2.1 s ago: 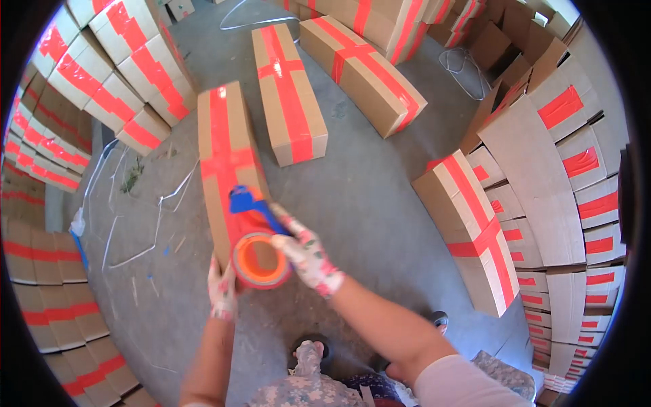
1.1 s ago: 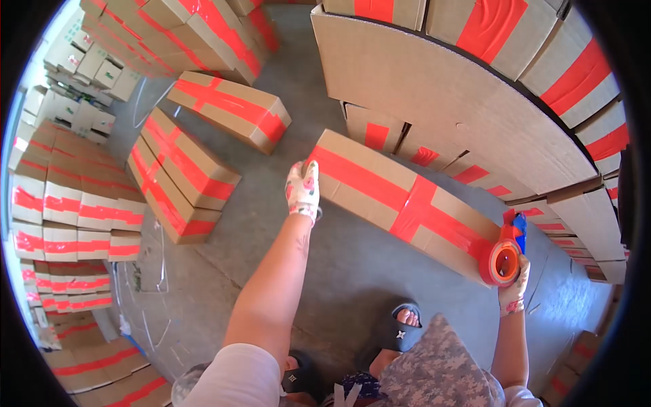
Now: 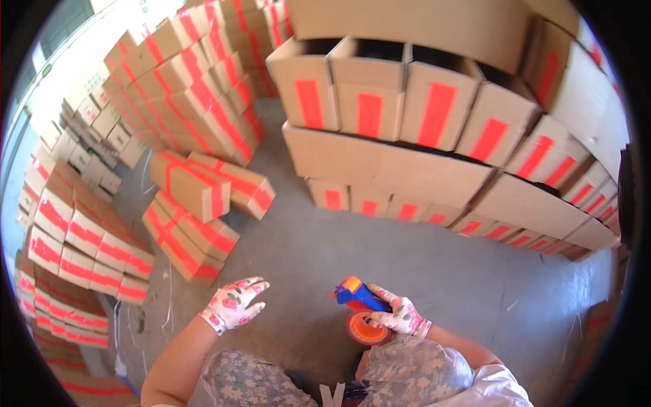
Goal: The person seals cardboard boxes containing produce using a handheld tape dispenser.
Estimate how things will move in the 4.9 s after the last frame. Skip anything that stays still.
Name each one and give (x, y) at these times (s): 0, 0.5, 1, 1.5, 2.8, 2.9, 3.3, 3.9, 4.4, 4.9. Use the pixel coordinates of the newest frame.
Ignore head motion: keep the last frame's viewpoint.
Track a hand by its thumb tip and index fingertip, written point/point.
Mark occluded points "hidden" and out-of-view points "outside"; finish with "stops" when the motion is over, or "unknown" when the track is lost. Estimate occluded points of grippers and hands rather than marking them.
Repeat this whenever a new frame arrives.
blue and orange tape dispenser: (363, 308) (449, 320) (505, 238) (488, 262) outside outside outside outside (504, 254) (415, 247)
long cardboard box of netted produce: (407, 25) (407, 25) (427, 24) (411, 30) (398, 32) (397, 28) outside (217, 379) outside (355, 334)
long cardboard box of netted produce: hidden hidden hidden outside outside outside outside (188, 191) (327, 285) (361, 270)
long cardboard box of netted produce: hidden hidden hidden outside outside outside outside (200, 74) (346, 177) (442, 233)
left hand: (263, 306)/(265, 284) (394, 131)/(404, 86) outside outside outside outside outside (69, 220)/(89, 216) (264, 333)/(253, 332) (346, 299)/(349, 292)
right hand: (373, 316)/(370, 290) (452, 337)/(457, 304) (499, 261)/(515, 230) (509, 259)/(489, 256) outside outside outside (251, 1)/outside (429, 225)/(435, 220) (378, 269)/(384, 267)

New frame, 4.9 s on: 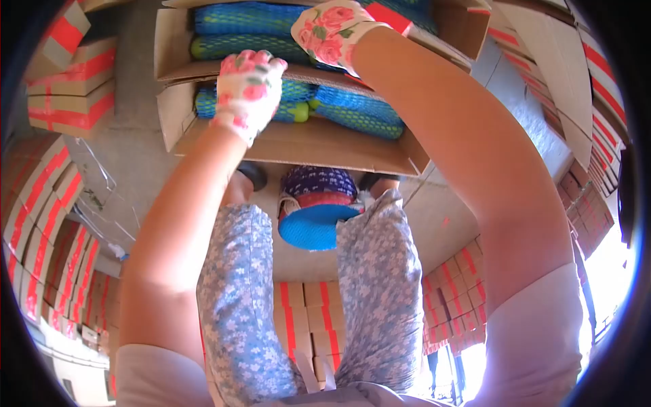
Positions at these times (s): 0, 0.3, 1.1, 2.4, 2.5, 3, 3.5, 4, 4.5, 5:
blue and orange tape dispenser: (392, 20) (460, 140) (462, 193) (395, 239) (417, 224) (412, 200) (373, 187) (304, 202) (299, 204) (295, 149)
long cardboard box of netted produce: (293, 122) (308, 123) (308, 123) (316, 128) (309, 111) (306, 189) (305, 177) (306, 174) (301, 165) (290, 169)
long cardboard box of netted produce: (295, 36) (317, 51) stops
long cardboard box of netted produce: (437, 15) hidden hidden outside stops
small stool with patterned cushion: (317, 209) (320, 208) (311, 236) (310, 217) stops
left hand: (275, 88)/(278, 75) (337, 255)/(337, 232) (313, 247)/(329, 235) (321, 175)/(318, 155) (308, 157)/(302, 148) (196, 178)/(184, 178) (258, 193)/(244, 186) (266, 174)/(267, 165) (269, 191)/(269, 169) (279, 188)/(272, 162)
right hand: (323, 40)/(334, 37) (493, 122)/(487, 108) (491, 163)/(464, 159) (391, 249)/(414, 231) (410, 235)/(435, 219) (409, 206)/(422, 197) (384, 197)/(383, 176) (308, 213)/(307, 184) (306, 214)/(307, 187) (297, 164)/(302, 130)

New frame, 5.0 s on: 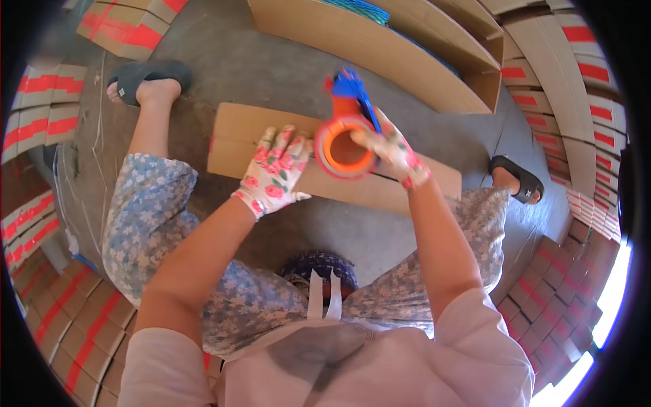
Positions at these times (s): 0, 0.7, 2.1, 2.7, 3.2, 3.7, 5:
blue and orange tape dispenser: (348, 124) (349, 157) (326, 149) (329, 152) (321, 140) (332, 162) (477, 222)
long cardboard box of netted produce: (331, 161) (338, 142) (358, 155) (358, 163) (398, 173) (407, 176) (413, 182)
left hand: (306, 193)/(312, 141) (324, 162)/(323, 138) (265, 111)/(266, 113) (248, 81)/(246, 88) (395, 91)/(380, 75) (406, 137)/(385, 138) (390, 148)/(388, 133)
right hand: (354, 132)/(357, 110) (361, 178)/(359, 140) (346, 175)/(329, 134) (348, 181)/(335, 137) (336, 158)/(326, 124) (344, 169)/(338, 152) (481, 240)/(481, 219)

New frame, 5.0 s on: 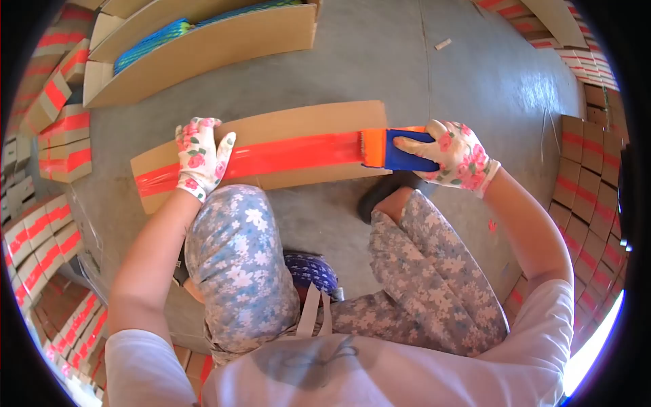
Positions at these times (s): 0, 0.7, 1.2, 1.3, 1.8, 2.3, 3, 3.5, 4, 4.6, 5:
blue and orange tape dispenser: (399, 149) (398, 145) (389, 134) (391, 134) (396, 144) (518, 83) (325, 285) (370, 264) (366, 236) (279, 145) (340, 205)
long cardboard box of netted produce: (267, 153) (282, 151) (296, 156) (295, 158) (270, 147) (313, 167) (324, 219) (324, 219) (323, 208) (282, 159) (268, 131)
left hand: (226, 135)/(217, 124) (321, 120)/(310, 102) (343, 121)/(333, 99) (338, 127)/(333, 98) (213, 152)/(180, 131) (236, 197)/(196, 148) (311, 225)/(312, 222) (295, 143)/(283, 150) (315, 174)/(312, 149) (277, 193)/(254, 146) (218, 121)/(218, 107)
right hand: (425, 170)/(397, 142) (425, 165)/(405, 139) (405, 139)/(392, 128) (406, 139)/(397, 131) (396, 142)/(404, 118) (515, 92)/(534, 57) (339, 305)/(348, 289) (373, 289)/(376, 262) (368, 253)/(372, 231) (286, 180)/(286, 138) (341, 228)/(343, 201)

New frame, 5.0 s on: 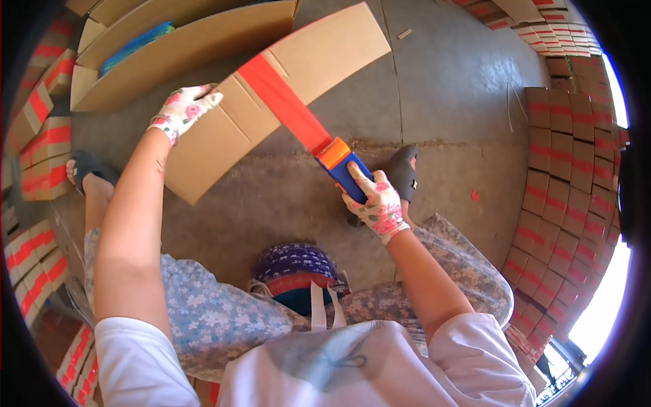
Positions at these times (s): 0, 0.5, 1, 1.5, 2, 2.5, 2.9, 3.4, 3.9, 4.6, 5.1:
blue and orange tape dispenser: (346, 170) (295, 115) (309, 148) (358, 130) (408, 11) (394, 58) (367, 107) (305, 137) (130, 165) (76, 207) outside
long cardboard box of netted produce: (273, 100) (269, 91) (273, 85) (265, 85) (275, 83) (285, 138) (240, 155) (184, 174) (63, 203) (69, 209) (69, 208)
long cardboard box of netted produce: (183, 56) (183, 56) (183, 56) (183, 56) (183, 56) (183, 56) (183, 56) (183, 56) (183, 56) (183, 56) (184, 37)
left hand: (223, 94)/(218, 89) (222, 90)/(207, 76) (257, 115)/(230, 57) (309, 127)/(307, 118) (255, 111)/(219, 78) (204, 195)/(177, 194) (144, 165)/(149, 178) (107, 188)/(108, 195) (54, 235)/(50, 238) (53, 224)/(56, 228) (129, 72)/(130, 66)
right hand: (349, 195)/(349, 164) (295, 136)/(299, 116) (309, 142)/(315, 129) (357, 139)/(373, 112) (429, 10)/(417, 6) (418, 51)/(399, 50) (390, 97)/(372, 95) (328, 128)/(311, 128) (127, 160)/(139, 146) (73, 201)/(82, 193) outside

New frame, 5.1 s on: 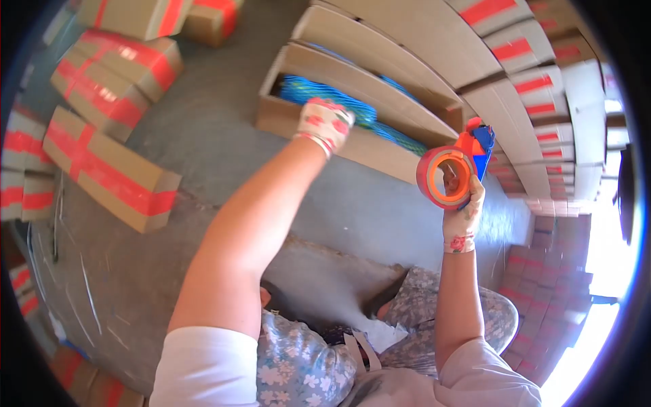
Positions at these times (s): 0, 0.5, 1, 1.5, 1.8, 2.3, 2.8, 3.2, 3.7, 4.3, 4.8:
blue and orange tape dispenser: (457, 165) (440, 228) (384, 244) (377, 201) (375, 254) (367, 187) (354, 234) (382, 238) (316, 283) (331, 273) (267, 268)
long cardboard box of netted produce: (356, 120) (303, 251) (294, 249) (284, 246) (290, 248) (283, 239) (284, 252) (280, 245) (288, 249) (280, 239) (304, 233)
left hand: (337, 132)/(336, 123) (207, 274)/(198, 265) (223, 299)/(213, 278) (231, 282)/(213, 266) (262, 302)/(256, 283) (280, 262)/(260, 255) (267, 257)/(263, 247) (273, 240)/(282, 226) (280, 243)/(284, 219) (211, 231)/(190, 205) (229, 231)/(210, 207)
right hand: (474, 178)/(461, 166) (444, 244)/(453, 214) (401, 258)/(392, 227) (390, 228)/(398, 179) (396, 266)/(383, 235) (379, 208)/(389, 164) (352, 252)/(378, 214) (375, 268)/(404, 226) (326, 307)/(334, 267) (350, 286)/(345, 258) (303, 277)/(276, 257)

